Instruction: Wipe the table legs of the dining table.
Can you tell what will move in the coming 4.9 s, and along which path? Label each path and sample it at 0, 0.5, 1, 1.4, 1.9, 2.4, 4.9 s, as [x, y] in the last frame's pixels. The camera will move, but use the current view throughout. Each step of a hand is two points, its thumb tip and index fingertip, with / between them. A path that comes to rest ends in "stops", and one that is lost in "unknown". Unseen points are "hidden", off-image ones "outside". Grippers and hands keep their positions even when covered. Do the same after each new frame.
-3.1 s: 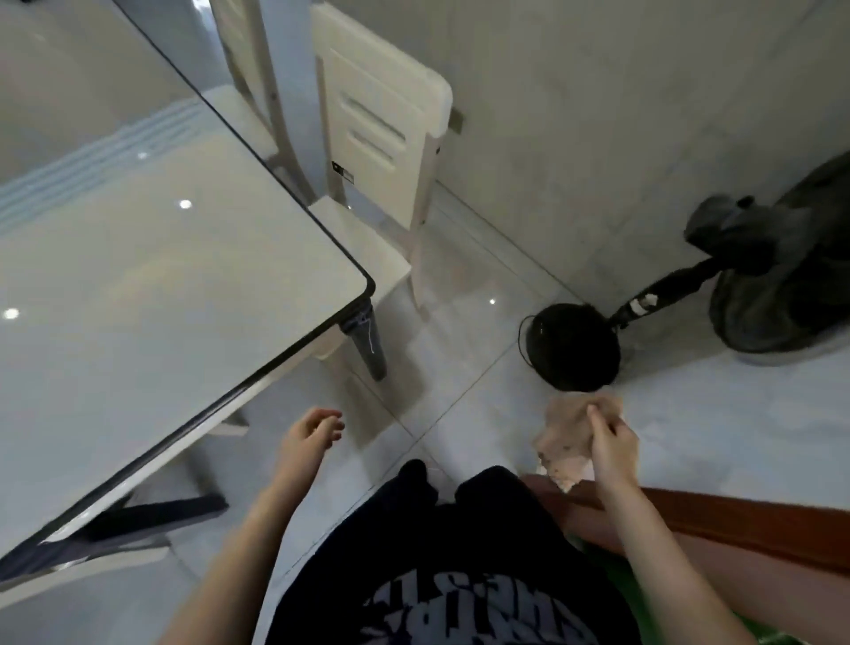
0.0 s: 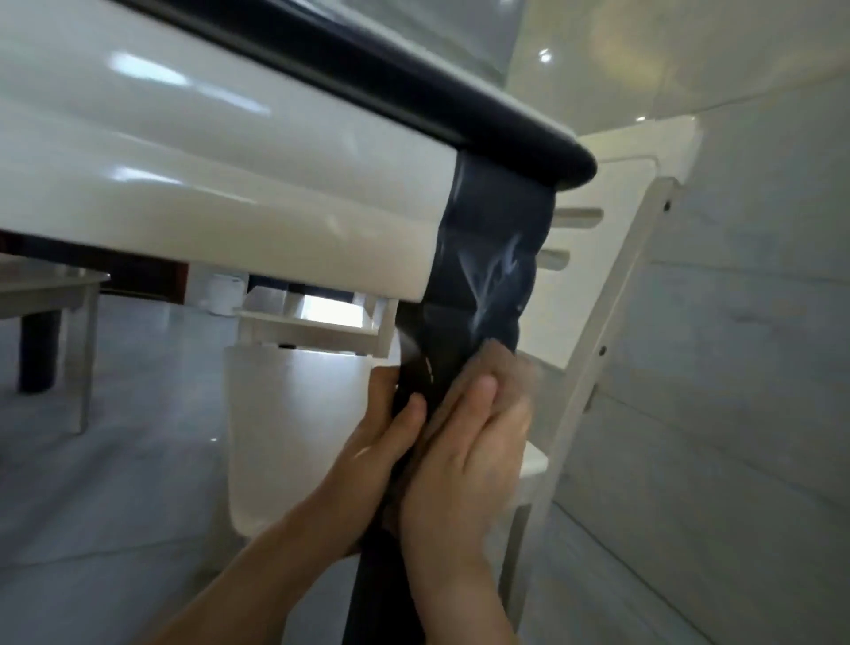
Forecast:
brown cleaning cloth: hidden [538, 239] [522, 319] [520, 337] [546, 308] [548, 290] hidden

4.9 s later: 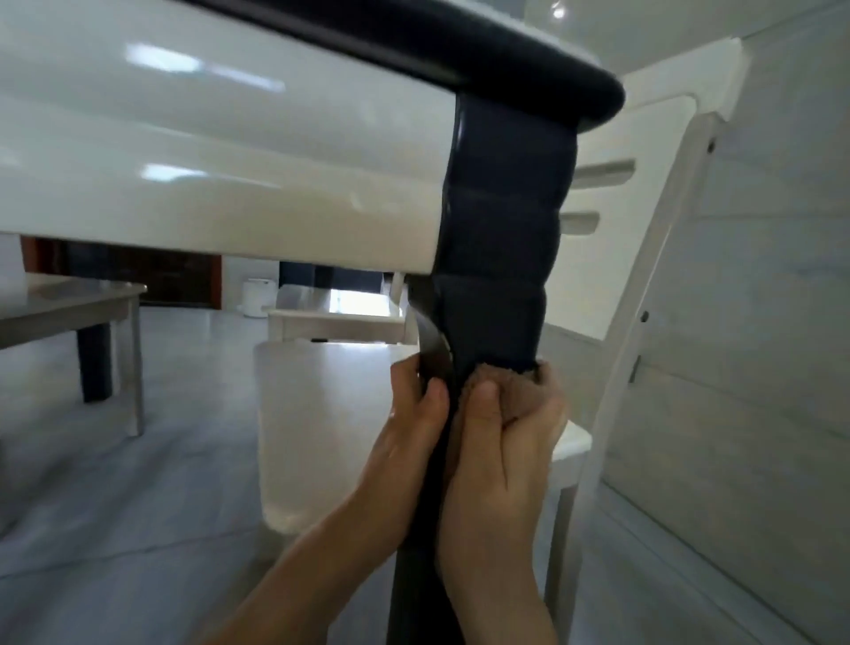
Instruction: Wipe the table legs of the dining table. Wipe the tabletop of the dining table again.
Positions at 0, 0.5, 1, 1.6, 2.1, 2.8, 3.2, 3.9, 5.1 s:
brown cleaning cloth: hidden [550, 305] [516, 491] hidden hidden hidden hidden hidden hidden

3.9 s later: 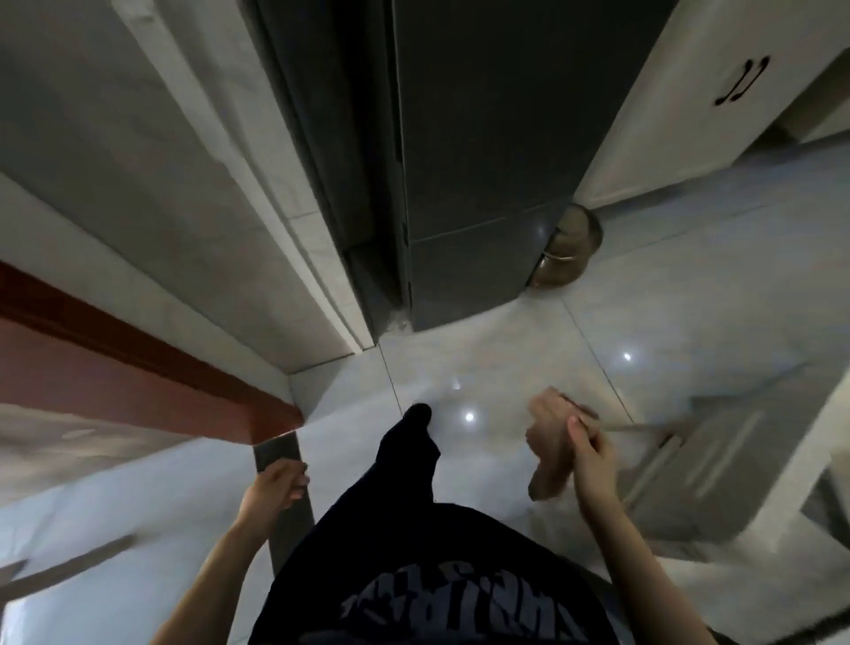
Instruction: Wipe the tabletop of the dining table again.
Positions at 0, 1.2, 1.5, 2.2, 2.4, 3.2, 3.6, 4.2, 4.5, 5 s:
brown cleaning cloth: [554, 436] [774, 272] [830, 244] outside outside outside outside outside outside outside
left hand: [295, 470]/[306, 477] [589, 182]/[596, 189] [642, 161]/[645, 169] [829, 103]/[828, 112] outside outside outside outside outside outside
right hand: [567, 418]/[563, 414] [793, 266]/[786, 268] outside/[847, 240] outside outside outside outside outside outside outside

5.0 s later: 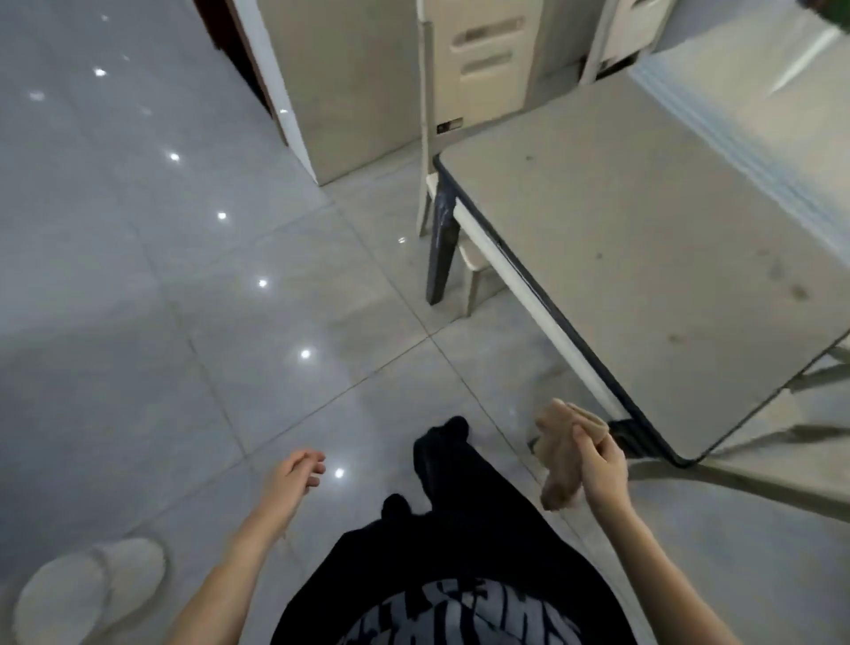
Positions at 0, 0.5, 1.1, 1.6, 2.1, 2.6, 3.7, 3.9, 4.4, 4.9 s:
brown cleaning cloth: [562, 447] [618, 322] [763, 348] [697, 353] [720, 325] [845, 297] [848, 276] [805, 215] outside [699, 346]
left hand: [314, 461]/[325, 464] [427, 294]/[438, 298] [642, 271]/[654, 273] [676, 283]/[696, 275] [672, 284]/[694, 276] [674, 284]/[698, 277] [672, 291]/[700, 278] [672, 292]/[697, 281] [675, 285]/[700, 275] [675, 282]/[699, 275]
right hand: [575, 430]/[570, 424] [648, 319]/[640, 308] [737, 338]/[751, 338] [659, 353]/[675, 335] [683, 313]/[692, 305] [824, 280]/[834, 280] [820, 265]/[827, 266] [779, 199]/[787, 197] [845, 259]/outside [683, 333]/[684, 325]

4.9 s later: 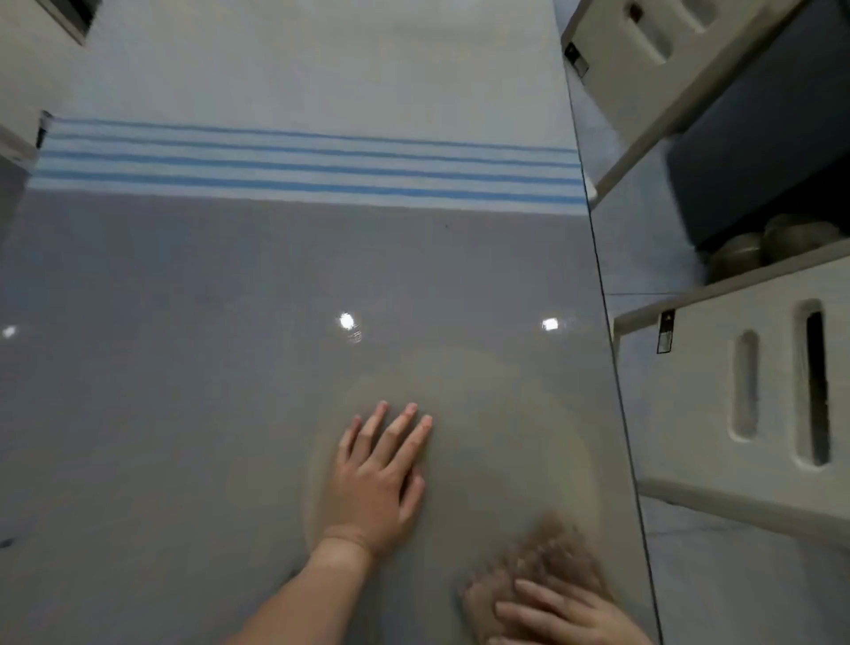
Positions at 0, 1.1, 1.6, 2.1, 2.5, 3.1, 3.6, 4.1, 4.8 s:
brown cleaning cloth: [534, 585] outside [429, 304] [342, 433] [135, 328] [60, 273] [153, 219] [86, 290] [261, 424]
left hand: [415, 472]/[427, 419] [309, 496]/[315, 437] [162, 518]/[169, 461] [165, 526]/[173, 467] [168, 525]/[173, 466] [175, 528]/[176, 465] [166, 520]/[170, 463] stops
right hand: [501, 596]/[484, 536] outside [385, 311]/[396, 280] [330, 489]/[306, 458] [110, 372]/[98, 345] [27, 306]/[17, 281] [107, 245]/[118, 217] [105, 318]/[58, 314] [254, 477]/[235, 444]

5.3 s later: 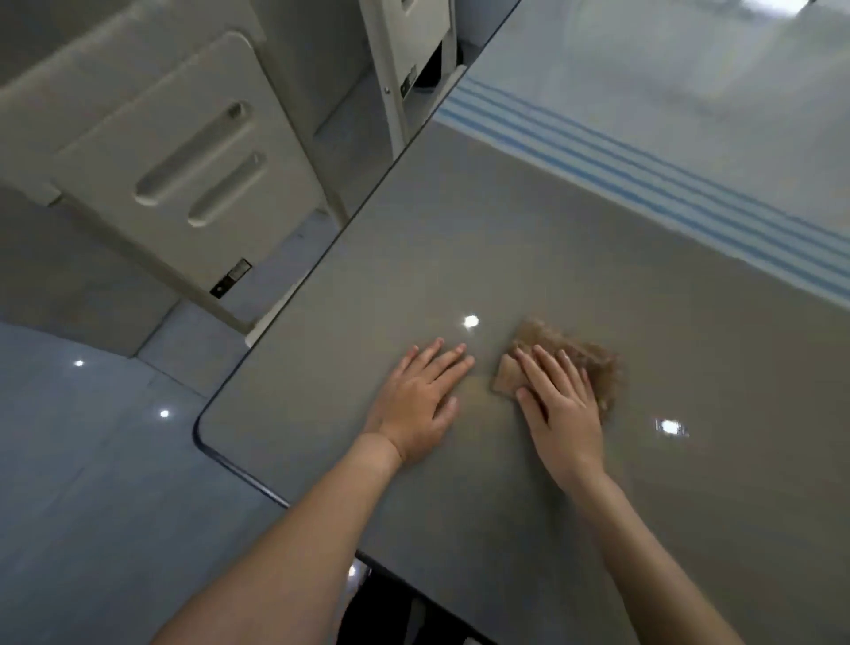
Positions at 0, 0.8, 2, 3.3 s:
brown cleaning cloth: [558, 368] [508, 251] [456, 429] outside
left hand: [454, 399]/[472, 360] [302, 388]/[309, 346] [302, 387]/[309, 345] [291, 567]/[309, 556]
right hand: [523, 386]/[520, 352] [476, 263]/[484, 241] [452, 480]/[422, 450] outside

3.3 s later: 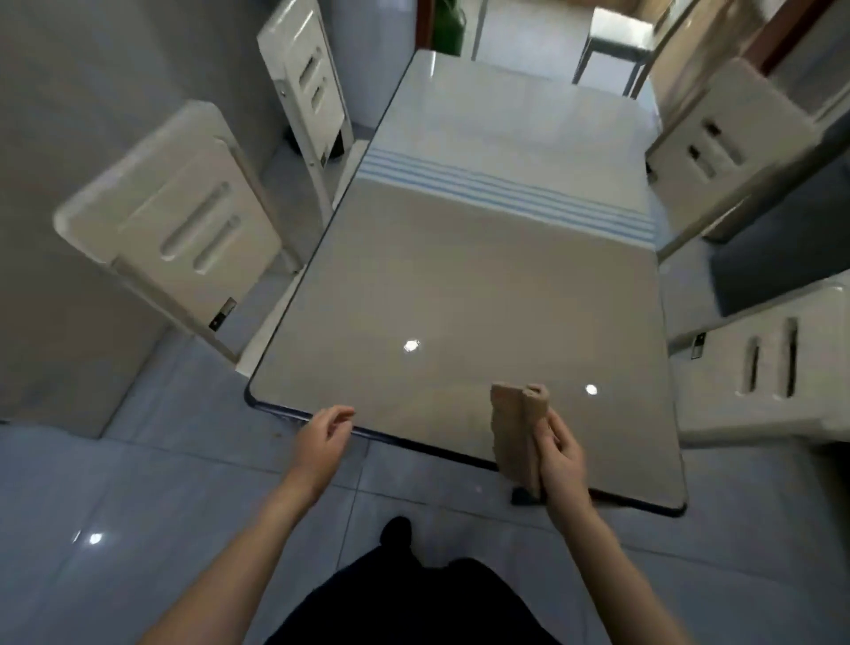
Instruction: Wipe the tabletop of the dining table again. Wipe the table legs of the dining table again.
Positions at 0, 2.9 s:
brown cleaning cloth: [519, 432] [310, 428]
left hand: [349, 426]/[358, 418] [288, 427]/[295, 405]
right hand: [536, 420]/[528, 407] [305, 430]/[312, 419]

